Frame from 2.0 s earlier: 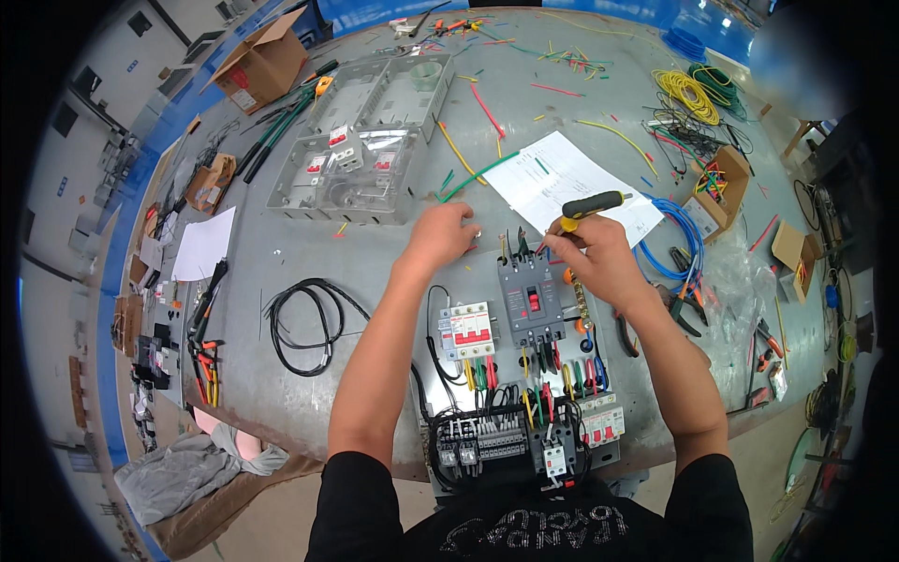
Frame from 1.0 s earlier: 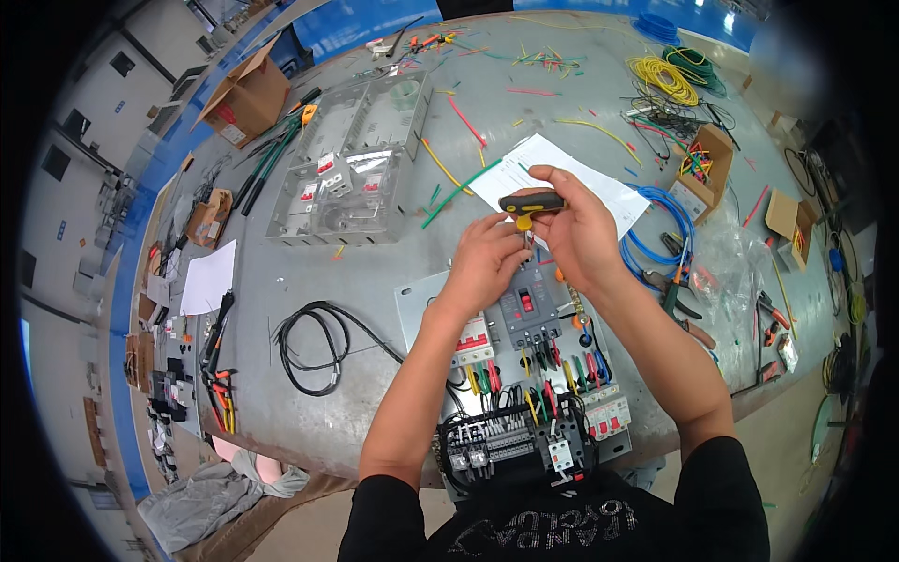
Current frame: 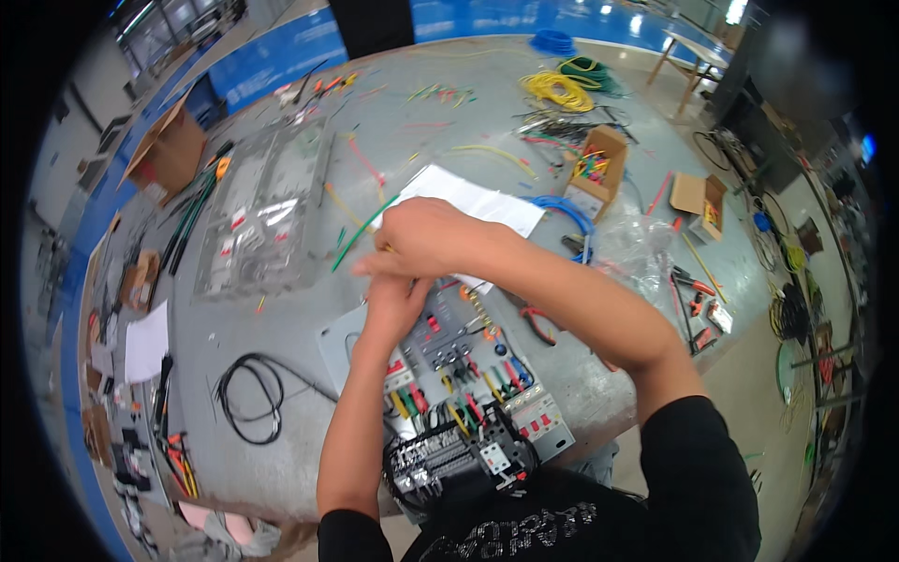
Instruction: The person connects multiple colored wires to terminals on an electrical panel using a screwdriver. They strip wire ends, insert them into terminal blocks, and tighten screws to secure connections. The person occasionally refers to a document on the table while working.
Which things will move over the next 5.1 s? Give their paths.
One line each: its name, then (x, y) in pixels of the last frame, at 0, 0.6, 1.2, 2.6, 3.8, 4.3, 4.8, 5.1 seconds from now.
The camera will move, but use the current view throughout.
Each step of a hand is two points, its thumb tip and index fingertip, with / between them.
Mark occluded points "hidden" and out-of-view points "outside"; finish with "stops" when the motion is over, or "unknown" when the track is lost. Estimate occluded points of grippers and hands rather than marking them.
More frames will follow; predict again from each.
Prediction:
yellow and black T-handle hex key: hidden hidden (424, 243) (440, 248) (440, 240) (443, 235) (436, 245) (430, 248)
left hand: (433, 276)/(430, 265) (443, 274)/(431, 253) (439, 272)/(431, 269) (445, 283)/(443, 260) (458, 282)/(436, 281) (457, 283)/(435, 283) (459, 282)/(442, 279) (460, 282)/(451, 270)
right hand: (367, 275)/(397, 265) (371, 294)/(389, 269) (438, 269)/(440, 249) (421, 268)/(448, 265) (435, 261)/(447, 255) (438, 258)/(451, 256) (441, 266)/(442, 261) (434, 263)/(439, 255)

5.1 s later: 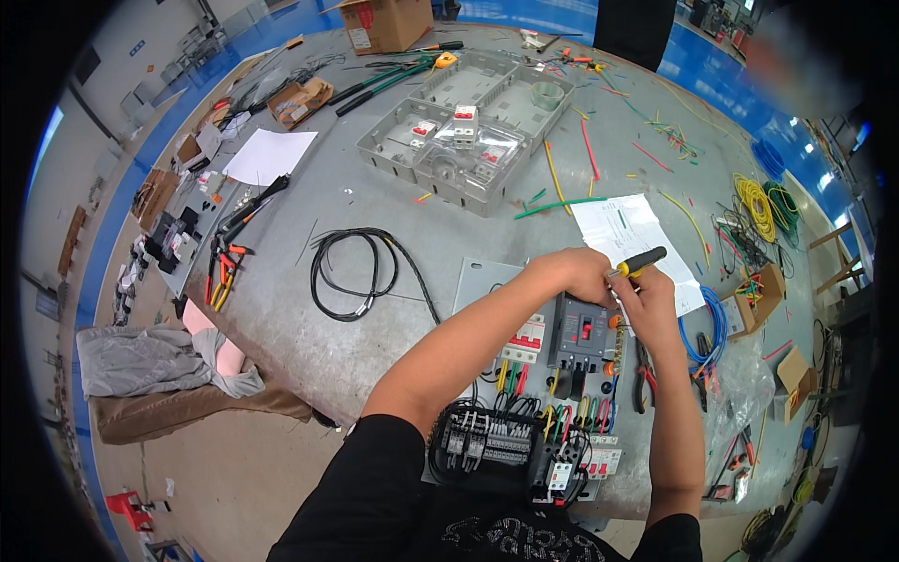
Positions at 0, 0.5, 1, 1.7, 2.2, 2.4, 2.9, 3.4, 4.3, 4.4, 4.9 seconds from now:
yellow and black T-handle hex key: (627, 267) (621, 272) (644, 275) (695, 295) (678, 299) stops
short red wire: hidden hidden hidden (600, 285) (592, 278) (589, 275) (582, 268) (582, 268) (587, 266) (587, 268) (584, 273)
left hand: (610, 306)/(605, 290) (607, 303)/(606, 288) (603, 285)/(597, 271) (533, 250)/(527, 243) (602, 284)/(597, 274) (602, 278)/(594, 271) (594, 253)/(585, 255) (593, 252)/(585, 254) (588, 253)/(586, 252) (585, 258)/(586, 256) (594, 264)/(585, 265)
right hand: (613, 279)/(618, 275) (615, 284)/(615, 276) (630, 273)/(628, 272) (667, 300)/(669, 322) (607, 289)/(606, 283) (597, 289)/(594, 281) (584, 283)/(583, 276) (581, 287)/(596, 283) (578, 278)/(596, 280) stops

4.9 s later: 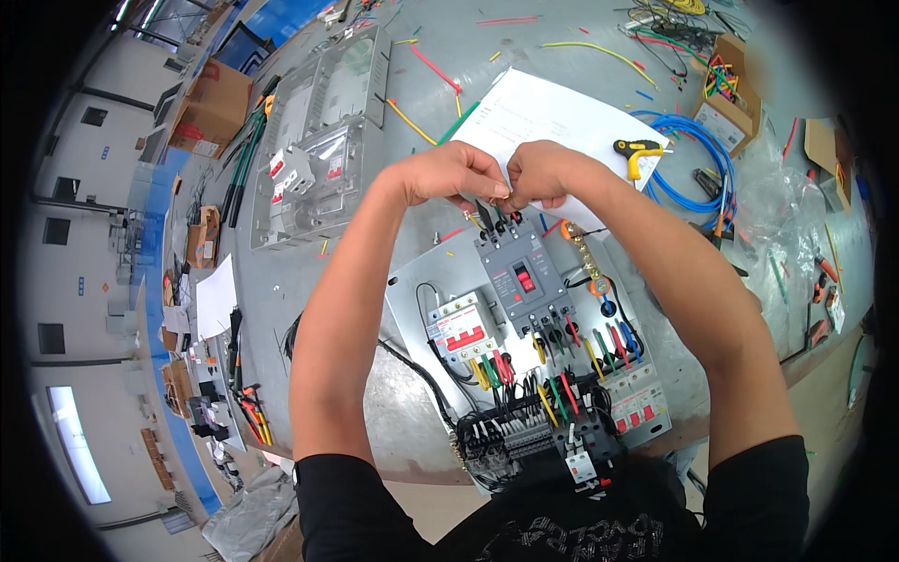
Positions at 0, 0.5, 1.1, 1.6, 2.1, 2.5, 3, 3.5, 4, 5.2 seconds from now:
left hand: (507, 189)/(502, 195) (521, 215)/(497, 208) (525, 220)/(500, 207) (493, 199)/(486, 196) (478, 172)/(478, 179) (480, 176)/(479, 182) (484, 201)/(490, 210) (490, 198)/(489, 202) (503, 225)/(495, 209) (490, 221)/(482, 213)
right hand: (509, 213)/(531, 196) (523, 209)/(531, 194) (522, 210)/(526, 197) (516, 197)/(502, 188) (511, 208)/(511, 204) (502, 216)/(518, 203) (501, 213)/(520, 201) (496, 218)/(517, 204) (507, 210)/(514, 204) (477, 195)/(476, 188)

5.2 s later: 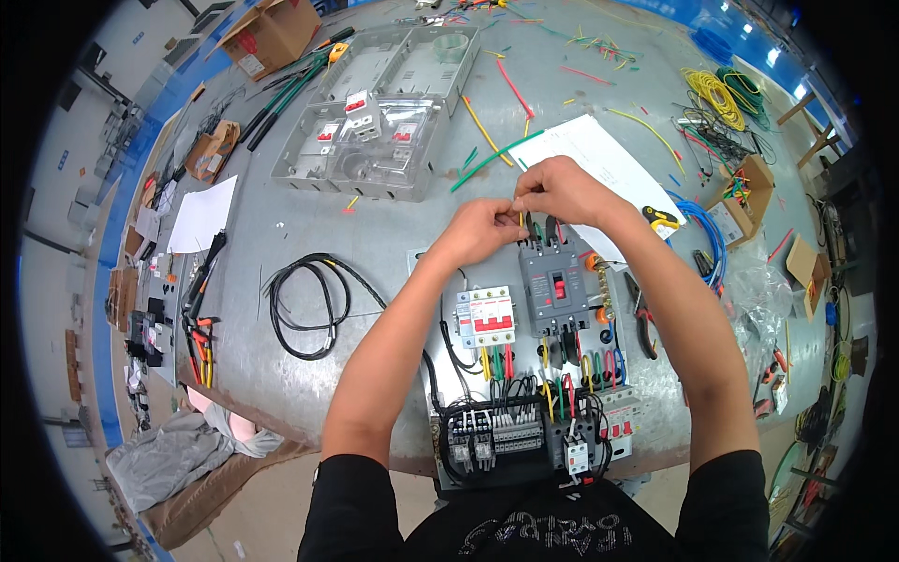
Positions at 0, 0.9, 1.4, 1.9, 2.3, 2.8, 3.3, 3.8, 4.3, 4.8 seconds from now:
left hand: (523, 236)/(516, 227) (530, 232)/(516, 226) (530, 236)/(519, 233) (524, 231)/(518, 225) (517, 229)/(516, 226) (527, 234)/(520, 227) (523, 234)/(524, 228) (486, 211)/(489, 209) (432, 189)/(436, 175) (461, 199)/(455, 188)
right hand: (525, 209)/(525, 204) (533, 219)/(533, 214) (534, 231)/(530, 223) (533, 230)/(533, 222) (526, 238)/(537, 227) (534, 234)/(543, 227) (538, 249)/(545, 235) (708, 414)/(709, 397) (699, 490)/(694, 490) (696, 497)/(690, 501)

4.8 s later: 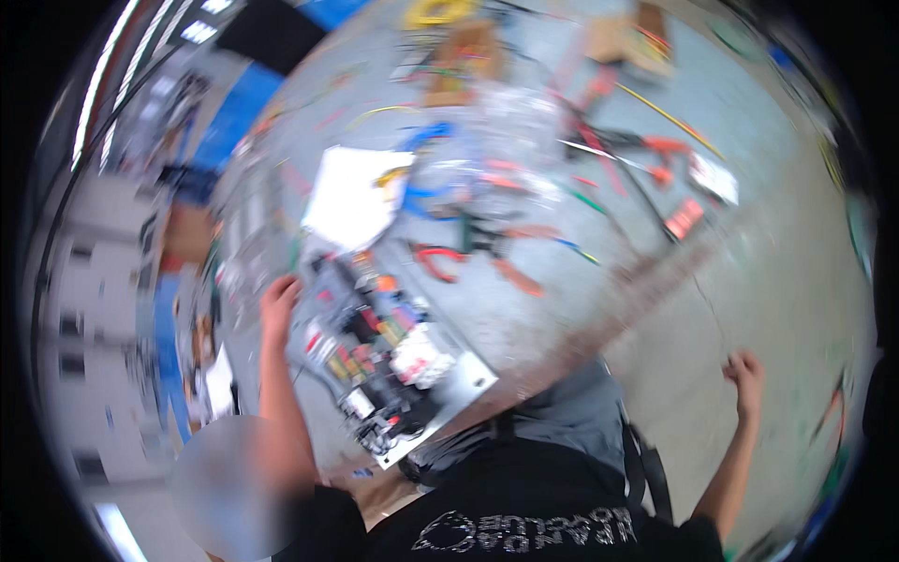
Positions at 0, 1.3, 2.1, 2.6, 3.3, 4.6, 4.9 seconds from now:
yellow and black T-handle hex key: (389, 180) (377, 150) (314, 186) (316, 183) (311, 178) (301, 196) (305, 197)
small silver terminal screw: hidden hidden (295, 254) (297, 251) (306, 254) (329, 266) (329, 267)
left hand: (292, 283)/(292, 277) (326, 287)/(320, 289) (287, 257)/(294, 248) (291, 256)/(295, 249) (300, 258)/(303, 250) (325, 256)/(334, 245) (331, 260)/(343, 260)
right hand: (731, 355)/(729, 363) (370, 181)/(380, 183) (288, 223)/(289, 216) (286, 216)/(293, 213) (286, 212)/(294, 209) (295, 225)/(307, 221) (298, 226)/(312, 223)

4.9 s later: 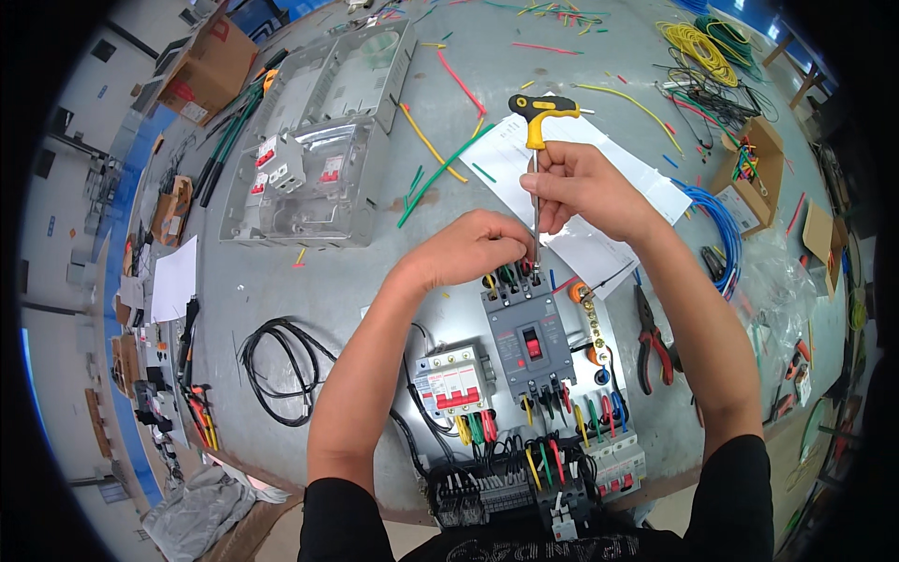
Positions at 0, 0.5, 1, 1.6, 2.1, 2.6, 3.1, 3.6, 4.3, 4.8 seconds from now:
yellow and black T-handle hex key: (535, 136) (514, 150) (541, 232) (570, 257) (579, 269) (559, 245) (559, 254) (568, 261) (558, 232) (550, 216)
left hand: (520, 254)/(531, 261) (524, 249)/(528, 263) (530, 275)/(534, 272) (524, 264)/(526, 267) (521, 262)/(523, 265) (524, 263)/(528, 263) (524, 264)/(520, 267) (529, 264)/(528, 258) (532, 246)/(530, 245) (521, 234)/(521, 230)
right hand: (520, 178)/(535, 187) (511, 199)/(524, 204) (539, 272)/(534, 248) (540, 277)/(552, 261) (551, 292)/(549, 271) (532, 284)/(547, 264) (532, 290)/(540, 273) (536, 291)/(536, 274) (542, 279)/(548, 248) (523, 267)/(541, 247)

